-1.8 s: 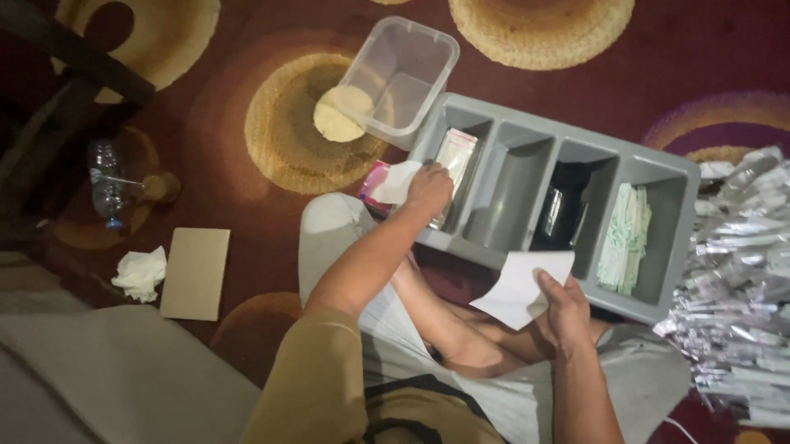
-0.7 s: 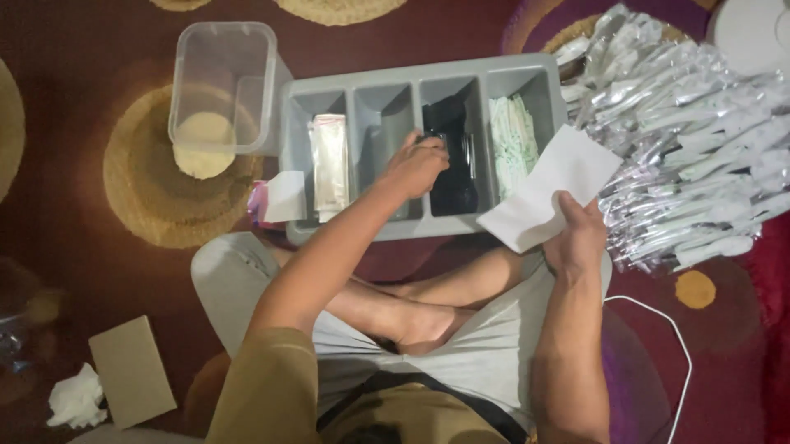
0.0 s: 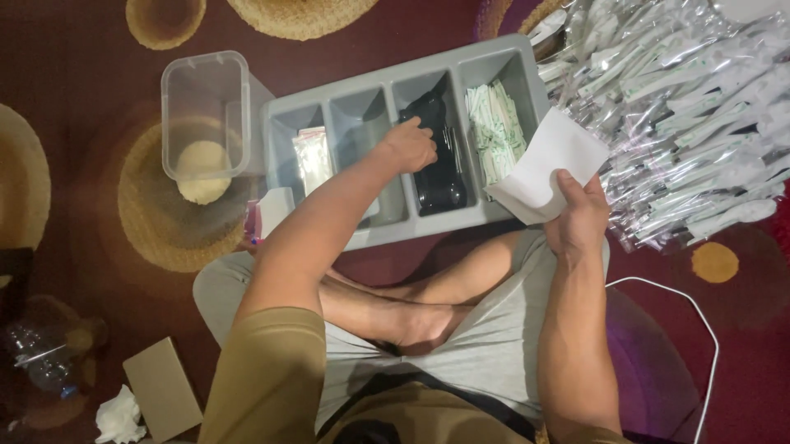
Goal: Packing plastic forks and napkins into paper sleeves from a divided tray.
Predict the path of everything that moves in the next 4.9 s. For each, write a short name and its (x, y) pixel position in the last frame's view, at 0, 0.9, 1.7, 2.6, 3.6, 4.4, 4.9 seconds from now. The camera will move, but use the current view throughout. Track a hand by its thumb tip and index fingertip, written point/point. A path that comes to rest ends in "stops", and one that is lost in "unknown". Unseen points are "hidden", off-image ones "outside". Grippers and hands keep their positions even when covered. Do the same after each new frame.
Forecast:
white paper napkin: (548, 166) (540, 169) (488, 175) (515, 163) (469, 175) (460, 184) (447, 206)
black plastic fork: hidden (412, 103) (392, 179) (384, 145) (468, 192) (459, 202) (449, 212)
left hand: (418, 158)/(420, 158) (454, 138)/(450, 130) (356, 169)/(341, 153) (387, 136)/(384, 133) (432, 231)/(441, 221) (430, 216)/(403, 185) (451, 249)/(436, 231)
right hand: (566, 176)/(577, 157) (557, 176)/(565, 157) (507, 175)/(506, 166) (537, 168)/(543, 153) (486, 174)/(489, 162) (465, 191)/(468, 179) (454, 197)/(455, 183)

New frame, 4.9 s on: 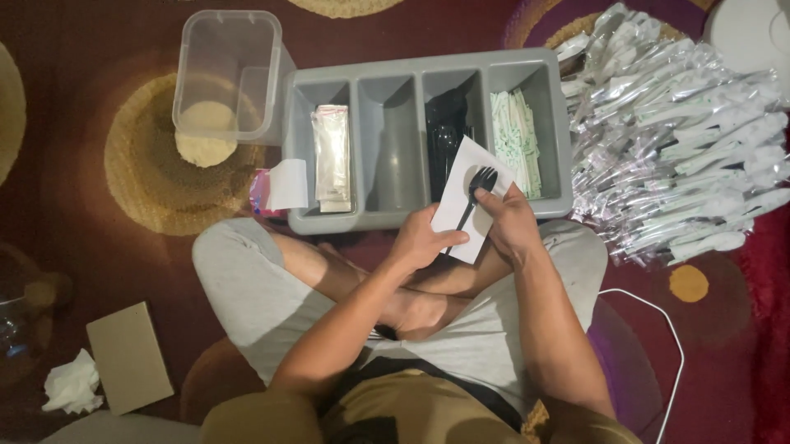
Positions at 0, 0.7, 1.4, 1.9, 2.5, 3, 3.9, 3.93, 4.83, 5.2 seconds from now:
white paper napkin: (470, 200) (474, 203) (470, 212) (458, 204) (458, 190) (461, 181) (456, 185) stops
black plastic fork: (472, 206) (468, 216) (465, 220) (454, 219) (454, 210) stops
left hand: (472, 240)/(455, 223) (471, 251)/(452, 244) (463, 251)/(449, 245) (463, 233)/(451, 233) (464, 231)/(444, 236) (442, 170)/(437, 164) (431, 170)/(431, 164) (429, 170)/(430, 164) (446, 175)/(456, 168) (448, 184)/(444, 161)
right hand: (478, 192)/(480, 179) (493, 182)/(494, 176) (496, 185)/(492, 180) (470, 206)/(463, 191) (454, 211)/(458, 194) (456, 212)/(459, 199) (453, 213)/(454, 192) (453, 213)/(454, 193) (454, 216)/(456, 198) (452, 220)/(452, 204)

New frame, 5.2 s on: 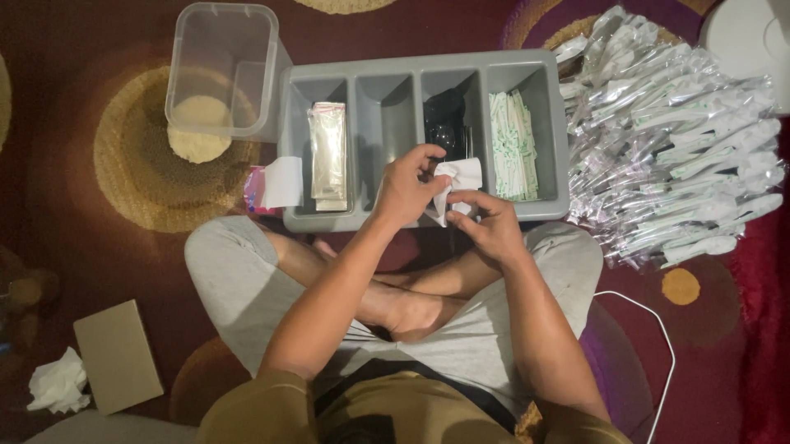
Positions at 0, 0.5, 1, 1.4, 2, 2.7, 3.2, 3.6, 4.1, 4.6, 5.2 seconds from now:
white paper napkin: (456, 186) (453, 190) (446, 190) (450, 192) (467, 178) (473, 180) (478, 178) (480, 177) (480, 178) (476, 185) (496, 173)
black plastic fork: (449, 208) (449, 207) (448, 206) (448, 205) (463, 193) (466, 192) (470, 190) (478, 183) (479, 182) (477, 185) (496, 174)
left hand: (446, 181)/(443, 158) (442, 180)/(438, 157) (448, 178)/(440, 165) (443, 170)/(444, 161) (445, 212)/(444, 194) (450, 217)/(446, 207) (459, 208)/(451, 184) (452, 214)/(452, 207) (461, 221)/(453, 217) (462, 230)/(447, 231) (470, 211)/(465, 210)
right hand: (449, 218)/(450, 202) (448, 217)/(462, 173) (451, 217)/(478, 162) (446, 214)/(458, 176) (460, 204)/(471, 164) (474, 193)/(490, 157) (472, 192)/(490, 157) (479, 186)/(497, 152) (474, 190)/(495, 154) (461, 199)/(487, 155) (477, 178)/(511, 146)

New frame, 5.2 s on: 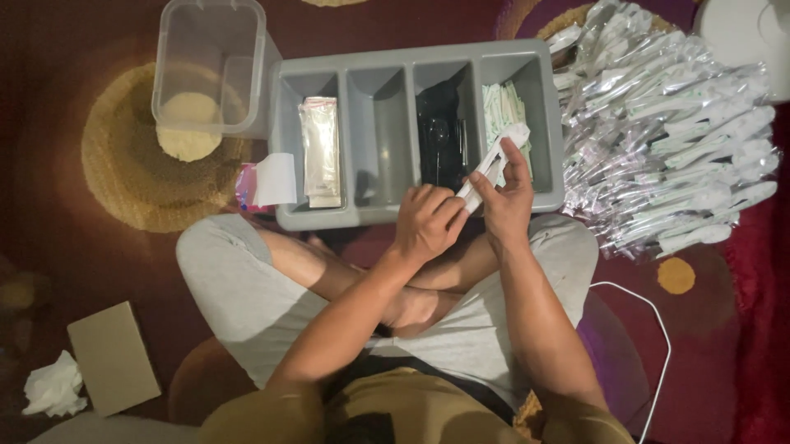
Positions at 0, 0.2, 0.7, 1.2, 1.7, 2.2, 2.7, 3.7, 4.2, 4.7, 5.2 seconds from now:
white paper napkin: (492, 166) (497, 161) (498, 162) (495, 161) (490, 163) (500, 166) (615, 164) (643, 168) (644, 166) (601, 147) (592, 147)
toothpick in green and white wrapper: hidden hidden hidden hidden hidden hidden hidden hidden (543, 142) (505, 136) (494, 147)
left hand: (466, 206)/(461, 205) (464, 199)/(459, 201) (476, 207)/(473, 202) (455, 189)/(450, 193) (452, 193)/(449, 196) (456, 208)/(456, 214) (459, 171)/(456, 175) (512, 169)/(513, 162) (535, 147)/(542, 140) (511, 131)/(504, 124) (526, 127)/(506, 122)
right hand: (474, 173)/(508, 139) (476, 171)/(513, 137) (479, 171)/(512, 141) (478, 171)/(510, 140) (466, 189)/(507, 140) (475, 196)/(523, 146) (589, 171)/(649, 155) (615, 169)/(680, 161) (619, 170)/(673, 167) (572, 159)/(629, 139) (564, 159)/(618, 138)

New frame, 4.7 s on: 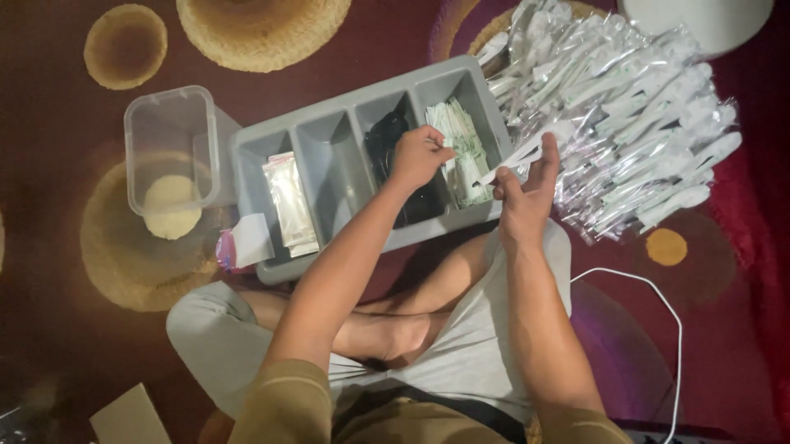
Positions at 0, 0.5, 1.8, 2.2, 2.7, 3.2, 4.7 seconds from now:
white paper napkin: (526, 152) (519, 153) (422, 193) (425, 196) (426, 195) (420, 199) (367, 228)
toothpick in green and white wrapper: (446, 158) (437, 170) (420, 220) (424, 218) (425, 213) (418, 217) (374, 249)
clear plastic sleeve: hidden hidden hidden hidden (281, 192) (272, 194) (329, 236)
left hand: (450, 152)/(442, 147) (460, 146)/(441, 145) (432, 194)/(433, 183) (394, 180)/(388, 165) (286, 217)/(290, 223) (275, 213)/(274, 213) (316, 240)/(332, 228)
right hand: (502, 168)/(551, 138) (495, 170)/(541, 139) (423, 233)/(424, 177) (423, 230)/(426, 174) (422, 222)/(432, 172) (416, 227)/(426, 174) (378, 270)/(364, 212)

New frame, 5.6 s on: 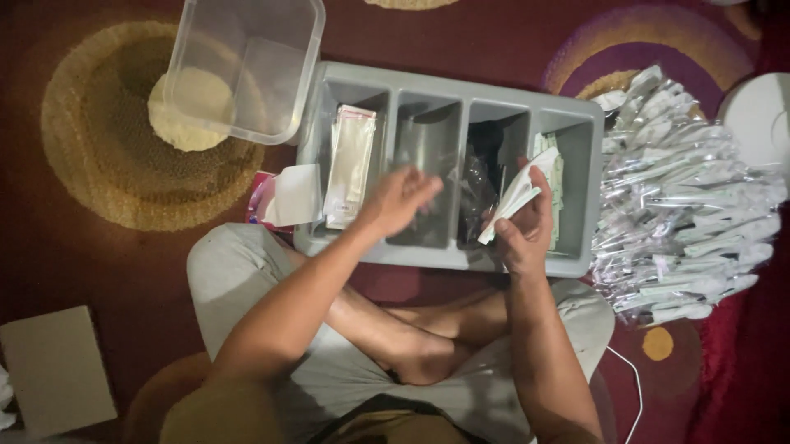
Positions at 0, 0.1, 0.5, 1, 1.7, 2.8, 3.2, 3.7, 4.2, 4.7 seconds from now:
white paper napkin: (518, 194) (520, 198) (503, 199) (453, 231) (444, 232) (446, 231) (450, 229) (457, 216) (456, 211) (446, 199)
toothpick in green and white wrapper: (509, 212) (511, 219) (492, 219) (455, 251) (448, 250) (448, 250) (454, 248) (460, 238) (460, 232) (450, 225)
clear plastic sleeve: (475, 195) (478, 197) (463, 203) (414, 162) (421, 162) (426, 165) (443, 176) (450, 174) (451, 177) (441, 158)
left hand: (436, 183)/(425, 190) (454, 202)/(455, 218) (455, 200)/(454, 191) (421, 163)/(409, 149) (438, 174)/(421, 162) (439, 179)/(430, 174) (445, 199)/(443, 189) (444, 197)/(440, 189) (454, 209)/(444, 199) (459, 212)/(437, 202)
right hand: (498, 221)/(538, 169) (498, 226)/(540, 173) (480, 229)/(516, 181) (454, 267)/(453, 212) (450, 268)/(443, 216) (452, 267)/(444, 216) (457, 265)/(450, 220) (457, 252)/(456, 221) (458, 250)/(465, 235) (453, 241)/(491, 189)

